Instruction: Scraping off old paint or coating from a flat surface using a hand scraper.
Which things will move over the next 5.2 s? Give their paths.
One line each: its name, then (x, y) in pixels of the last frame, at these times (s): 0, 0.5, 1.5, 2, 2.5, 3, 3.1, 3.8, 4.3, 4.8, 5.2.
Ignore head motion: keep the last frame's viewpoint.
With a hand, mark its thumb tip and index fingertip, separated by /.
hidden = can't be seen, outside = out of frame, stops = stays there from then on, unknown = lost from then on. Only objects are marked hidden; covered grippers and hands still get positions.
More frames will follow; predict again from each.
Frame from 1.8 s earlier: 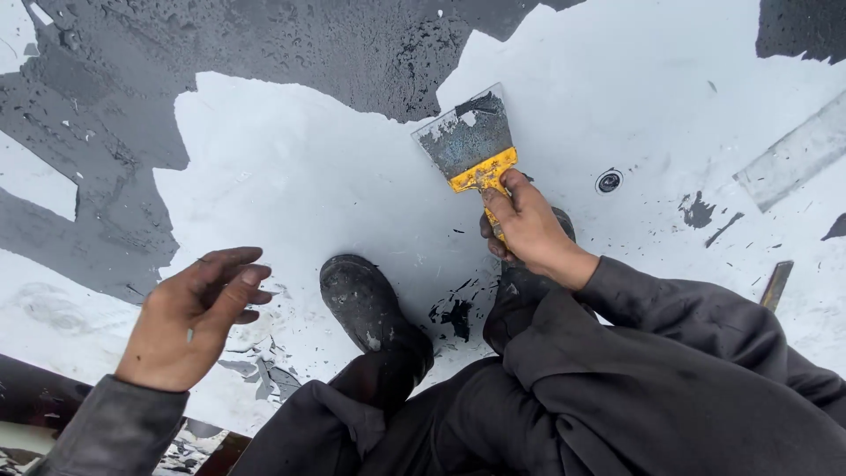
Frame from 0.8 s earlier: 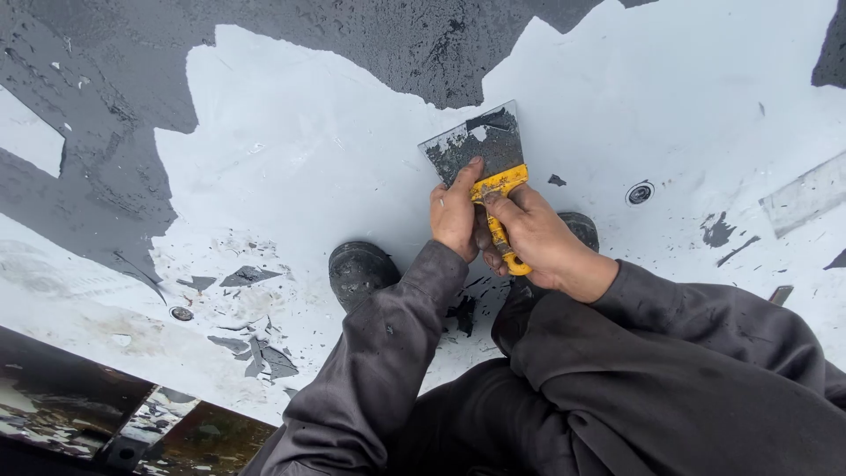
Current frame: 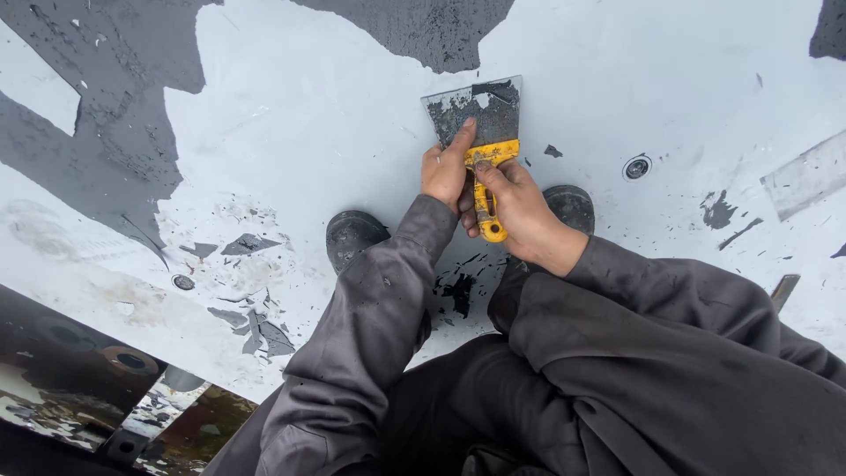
yellow-handled paint scraper: (482, 148) (478, 153) (477, 151) (496, 142) (528, 132) (580, 95) (584, 91) (558, 92) (528, 112) (545, 93) (513, 86)
left hand: (468, 130)/(473, 157) (464, 120)/(473, 133) (468, 135)/(472, 145) (483, 139)/(493, 141) (491, 158)/(489, 172) (466, 119)/(479, 157) (466, 117)/(482, 157) (473, 141)/(489, 162) (492, 144)/(509, 157) (484, 145)/(496, 149) (453, 142)/(460, 140)
right hand: (481, 168)/(473, 178) (471, 168)/(468, 183) (482, 176)/(479, 183) (508, 177)/(500, 180) (539, 168)/(527, 173) (579, 126)/(568, 130) (583, 121)/(572, 125) (545, 133)/(546, 120) (515, 143)/(517, 129) (542, 128)/(537, 121) (509, 115)/(506, 109)

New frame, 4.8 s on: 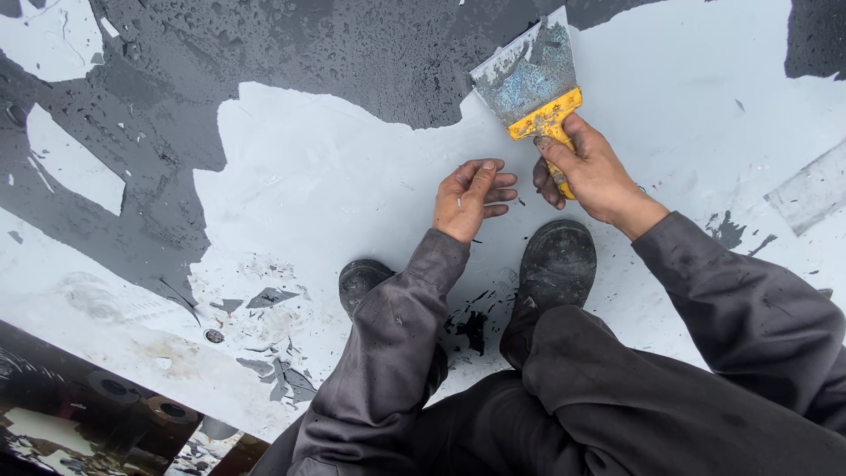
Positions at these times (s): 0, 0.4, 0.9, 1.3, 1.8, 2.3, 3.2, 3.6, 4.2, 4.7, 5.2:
yellow-handled paint scraper: (542, 108) (510, 106) (545, 71) (555, 147) (524, 106) (491, 112) (551, 99) (582, 93) (518, 113) (533, 152) (540, 165)
left hand: (488, 164)/(502, 166) (457, 164)/(464, 161) (422, 150)/(423, 150) (450, 151)/(453, 157) (431, 151)/(426, 152) (379, 131)/(367, 122) (390, 148)/(377, 131) (441, 147)/(438, 138) (504, 189)/(500, 173) (491, 187)/(487, 196) (529, 221)/(521, 212)
right hand: (543, 142)/(538, 137) (508, 134)/(506, 128) (543, 110)/(535, 110) (565, 172)/(556, 175) (525, 136)/(532, 139) (485, 141)/(489, 145) (422, 6)/(420, 35) (592, 114)/(585, 111) (519, 154)/(529, 151) (545, 179)/(545, 194) (550, 178)/(562, 191)

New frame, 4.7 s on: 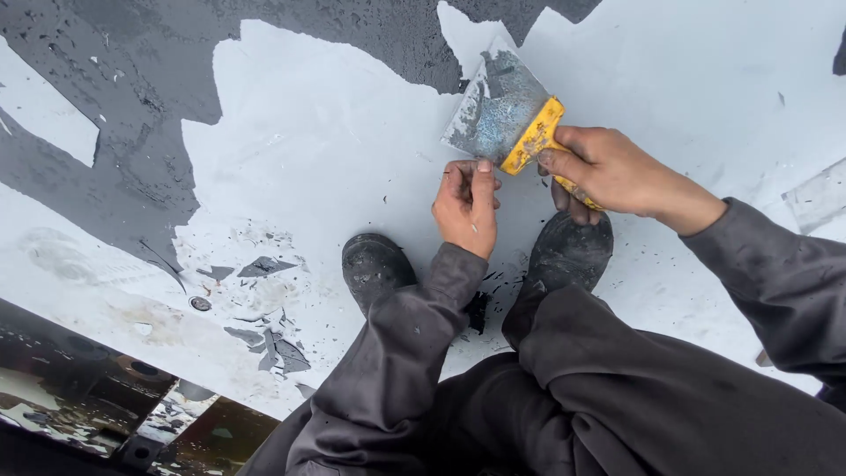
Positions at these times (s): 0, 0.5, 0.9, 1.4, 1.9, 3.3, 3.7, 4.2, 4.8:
yellow-handled paint scraper: (529, 132) (535, 146) (530, 138) (427, 124) (490, 167) (458, 168) (442, 176) (400, 116) (451, 168)
left hand: (484, 169)/(480, 179) (524, 205)/(515, 195) (567, 157)/(578, 89) (453, 142)/(458, 109) (501, 197)/(530, 155) (457, 188)/(465, 148) (443, 174)/(453, 137) (406, 127)/(396, 76) (447, 182)/(456, 140)
right hand: (541, 160)/(541, 176) (547, 160)/(558, 173) (545, 147)/(582, 178) (442, 156)/(457, 179) (500, 197)/(500, 213) (462, 200)/(459, 209) (449, 187)/(447, 197) (409, 133)/(411, 145) (455, 196)/(456, 209)

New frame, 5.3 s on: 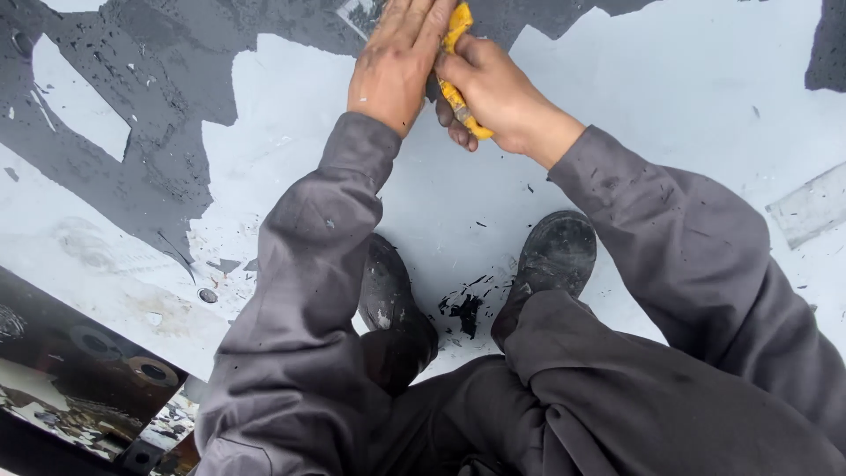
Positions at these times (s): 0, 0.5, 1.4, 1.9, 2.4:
yellow-handled paint scraper: (430, 40) (533, 82) outside outside (556, 82)
left hand: (427, 72)/(449, 3) (241, 234)/(238, 207) (206, 403)/(272, 432) (336, 259)/(344, 316) (401, 253)/(398, 279)
right hand: (445, 72)/(440, 89) (541, 141)/(525, 128) outside outside (596, 134)/(610, 85)

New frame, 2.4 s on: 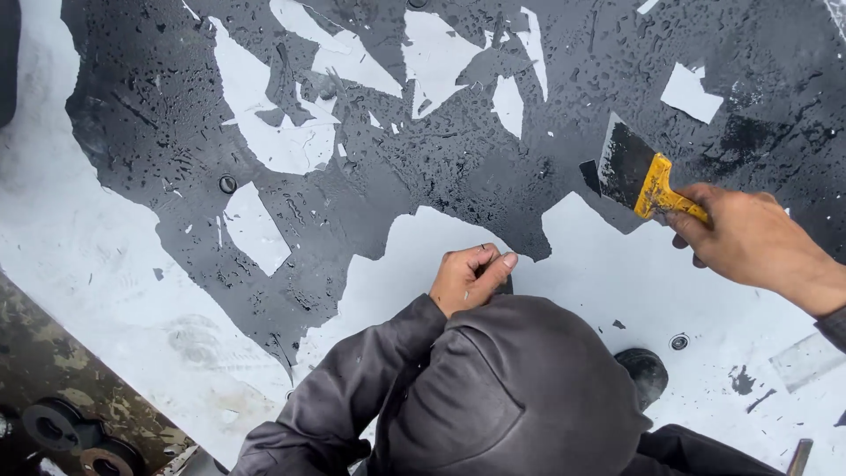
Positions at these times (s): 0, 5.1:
yellow-handled paint scraper: (650, 184) outside
left hand: (512, 259)/(496, 282) (612, 270)/(598, 264)
right hand: (674, 224)/(687, 198) outside

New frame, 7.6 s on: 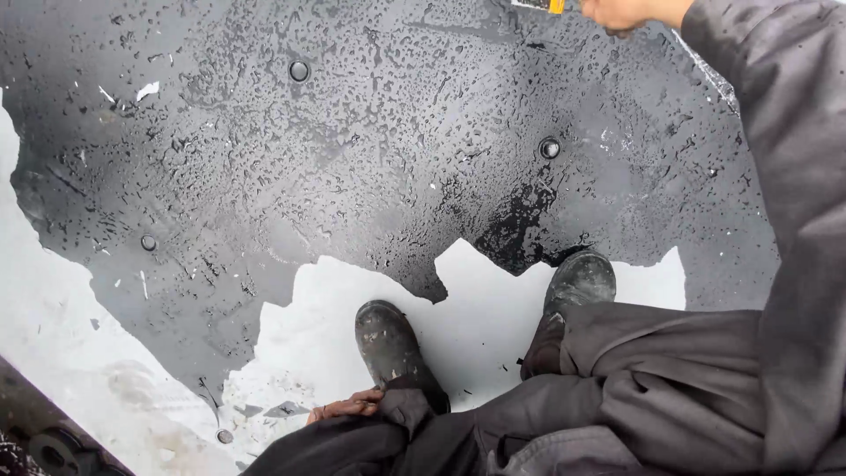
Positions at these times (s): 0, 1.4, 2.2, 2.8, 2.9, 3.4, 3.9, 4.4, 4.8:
yellow-handled paint scraper: (555, 5) (522, 307) (513, 290) (545, 361) (541, 348) (551, 344) (552, 258) (537, 347) (537, 284)
left hand: (331, 417)/(361, 408) (511, 372)/(519, 364) (496, 328)/(516, 344) (516, 345)/(524, 348) (523, 347)/(531, 354) (543, 344)/(557, 357) (517, 296)/(537, 302) (527, 328)/(544, 340) (522, 267)/(541, 291)
right hand: (595, 12)/(594, 22) (524, 326)/(517, 328) (511, 306)/(508, 308) (547, 378)/(534, 379) (544, 363)/(528, 364) (549, 358)/(538, 367) (554, 282)/(542, 284) (537, 363)/(526, 368) (532, 304)/(522, 308)

